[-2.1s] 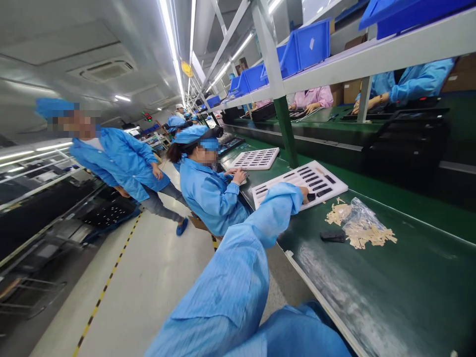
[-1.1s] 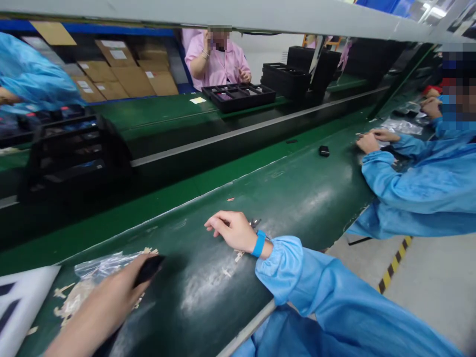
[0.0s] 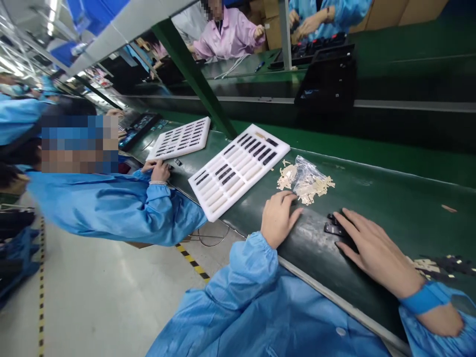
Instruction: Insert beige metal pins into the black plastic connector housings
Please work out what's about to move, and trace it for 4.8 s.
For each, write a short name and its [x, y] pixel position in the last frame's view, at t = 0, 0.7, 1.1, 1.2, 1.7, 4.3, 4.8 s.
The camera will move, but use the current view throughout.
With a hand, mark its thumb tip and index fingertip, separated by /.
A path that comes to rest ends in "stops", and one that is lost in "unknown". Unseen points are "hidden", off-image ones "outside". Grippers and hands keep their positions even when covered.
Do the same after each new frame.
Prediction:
white slotted foam tray: [239, 171] [239, 171] [239, 171] [239, 171] [238, 169] hidden outside
bunch of black plastic housings: [336, 227] [328, 229] [310, 225] [316, 225] [316, 225] [324, 219] [321, 208]
small stack of black housings: [289, 206] [296, 210] [304, 210] [305, 212] [305, 212] hidden hidden
left hand: [305, 212]/[299, 200] [296, 214]/[297, 205] [303, 211]/[306, 203] [279, 202]/[279, 193] [237, 189]/[236, 186] [325, 228]/[330, 215] [314, 216]/[323, 202]
right hand: [340, 241]/[336, 216] [336, 234]/[326, 218] [321, 232]/[308, 217] [331, 238]/[323, 221] [348, 247]/[341, 230] unknown

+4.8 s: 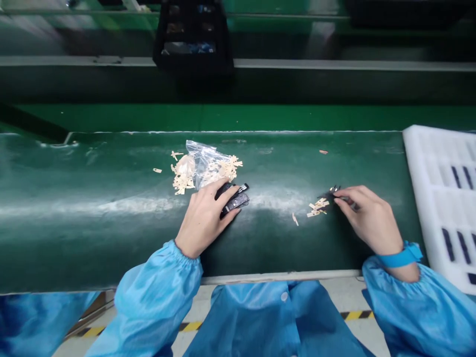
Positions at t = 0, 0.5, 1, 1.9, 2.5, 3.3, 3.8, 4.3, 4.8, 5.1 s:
bunch of black plastic housings: [235, 199] [222, 197] stops
thin black strip with gold contact: hidden hidden [322, 181] [281, 180] [284, 179] [285, 183] [282, 188] [281, 186] [273, 176] [284, 179]
small beige backing tab: hidden hidden hidden hidden hidden hidden hidden [283, 187] [299, 179] [279, 194]
left hand: [235, 207]/[239, 188] [238, 184]/[238, 172] [228, 168]/[234, 163] [279, 178]/[277, 180] [279, 186]/[283, 181] [277, 182]/[284, 166] [278, 192]/[281, 187] [278, 188]/[279, 188] [275, 179]/[273, 180] [285, 181]/[277, 167]
right hand: [338, 199]/[334, 197] [332, 202]/[330, 201] [326, 186]/[323, 183] [282, 185]/[282, 186] [284, 182]/[283, 185] [288, 183]/[285, 185] [287, 188]/[282, 189] [287, 186]/[284, 189] [301, 177]/[298, 182] [286, 187]/[283, 184]

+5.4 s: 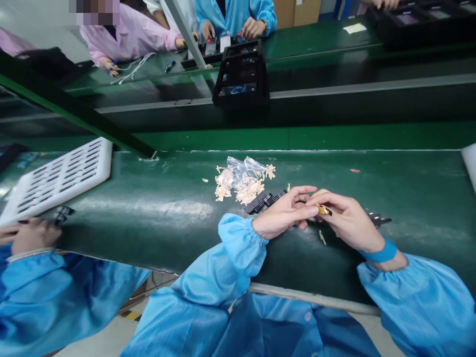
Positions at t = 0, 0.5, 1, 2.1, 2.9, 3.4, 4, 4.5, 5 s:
black plastic housing: hidden hidden hidden [279, 208] [311, 194] stops
thin black strip with gold contact: [323, 209] [314, 203] [313, 195] [324, 185] [322, 194] stops
left hand: [323, 210]/[318, 191] [312, 202]/[307, 203] [299, 190]/[300, 193] [270, 208]/[272, 206] [308, 204]/[315, 193] [313, 203]/[316, 193] stops
right hand: [314, 207]/[309, 206] [321, 198]/[324, 201] [316, 196]/[320, 199] [325, 187]/[328, 191] [315, 199]/[321, 200] stops

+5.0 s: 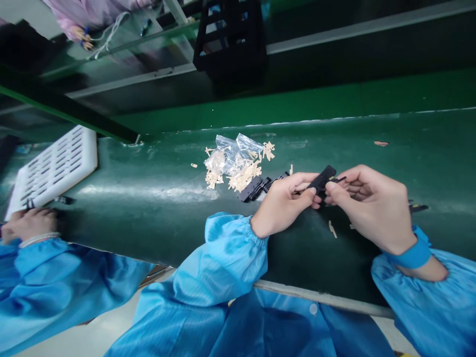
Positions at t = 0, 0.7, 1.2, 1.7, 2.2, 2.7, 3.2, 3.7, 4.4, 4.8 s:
black plastic housing: [321, 180] [321, 181] [321, 181] [321, 181] [321, 181] [322, 185] [312, 183] [314, 186] [319, 192] [323, 186]
thin black strip with gold contact: [336, 180] [336, 182] [337, 182] [336, 183] [336, 182] [336, 182] [321, 173] [319, 184] [326, 190] [333, 186]
left hand: [324, 191]/[327, 178] [324, 192]/[327, 179] [322, 192]/[328, 179] [319, 192]/[327, 179] [320, 192]/[327, 180] [328, 195]/[328, 182] [321, 184]/[315, 182] [315, 192]/[314, 190] [318, 197]/[322, 191] [316, 195]/[324, 186]
right hand: [327, 186]/[334, 188] [328, 188]/[336, 190] [327, 188]/[335, 190] [328, 188]/[334, 190] [327, 188]/[333, 190] [330, 187]/[336, 191] [333, 183]/[330, 172] [326, 189]/[326, 190] [329, 191]/[334, 197] [327, 189]/[333, 194]

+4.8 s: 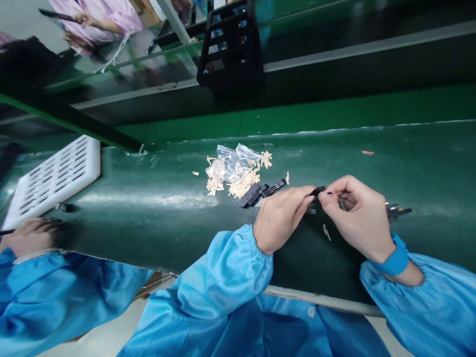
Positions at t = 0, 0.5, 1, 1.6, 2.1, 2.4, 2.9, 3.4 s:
black plastic housing: [316, 192] [318, 193] [313, 195] [315, 197] [318, 206] [316, 204] [318, 205] [319, 206]
left hand: [310, 201]/[318, 192] [310, 201]/[316, 192] [321, 195]/[314, 198] [318, 199]/[316, 205] [321, 201]/[317, 215] [316, 198]/[314, 213] [322, 200]/[318, 214] [321, 205]/[316, 217]
right hand: [320, 195]/[326, 199] [319, 195]/[328, 199] [322, 192]/[326, 195] [319, 193]/[324, 194] [317, 200]/[321, 199] [326, 194]/[327, 197] [328, 188]/[333, 193] [331, 182]/[327, 182]

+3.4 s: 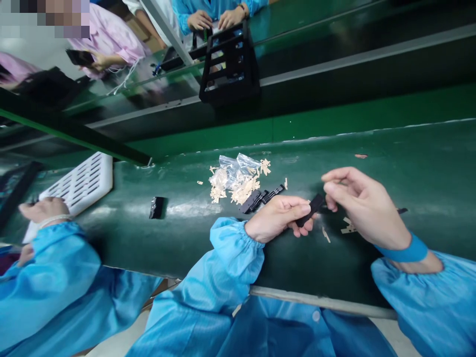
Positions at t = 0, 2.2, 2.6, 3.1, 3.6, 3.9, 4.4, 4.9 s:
black plastic housing: [312, 208] [415, 112] stops
black plastic housing: hidden [283, 214] [284, 211] [282, 195] [309, 202] [308, 203] [310, 201] [296, 198]
thin black strip with gold contact: hidden hidden hidden hidden [376, 212] [357, 219] [340, 201] [311, 203]
left hand: [316, 207]/[313, 219] outside [279, 221]/[279, 209] [282, 199]/[282, 198] [309, 205]/[312, 208] [313, 208]/[317, 205] [329, 210]/[322, 203] [304, 205]/[297, 209]
right hand: [324, 186]/[322, 185] [344, 167]/[340, 165] [378, 224]/[369, 220] [375, 231]/[366, 226] [378, 222]/[386, 225] [371, 225]/[385, 228] [342, 203]/[342, 204] [315, 201]/[314, 202]

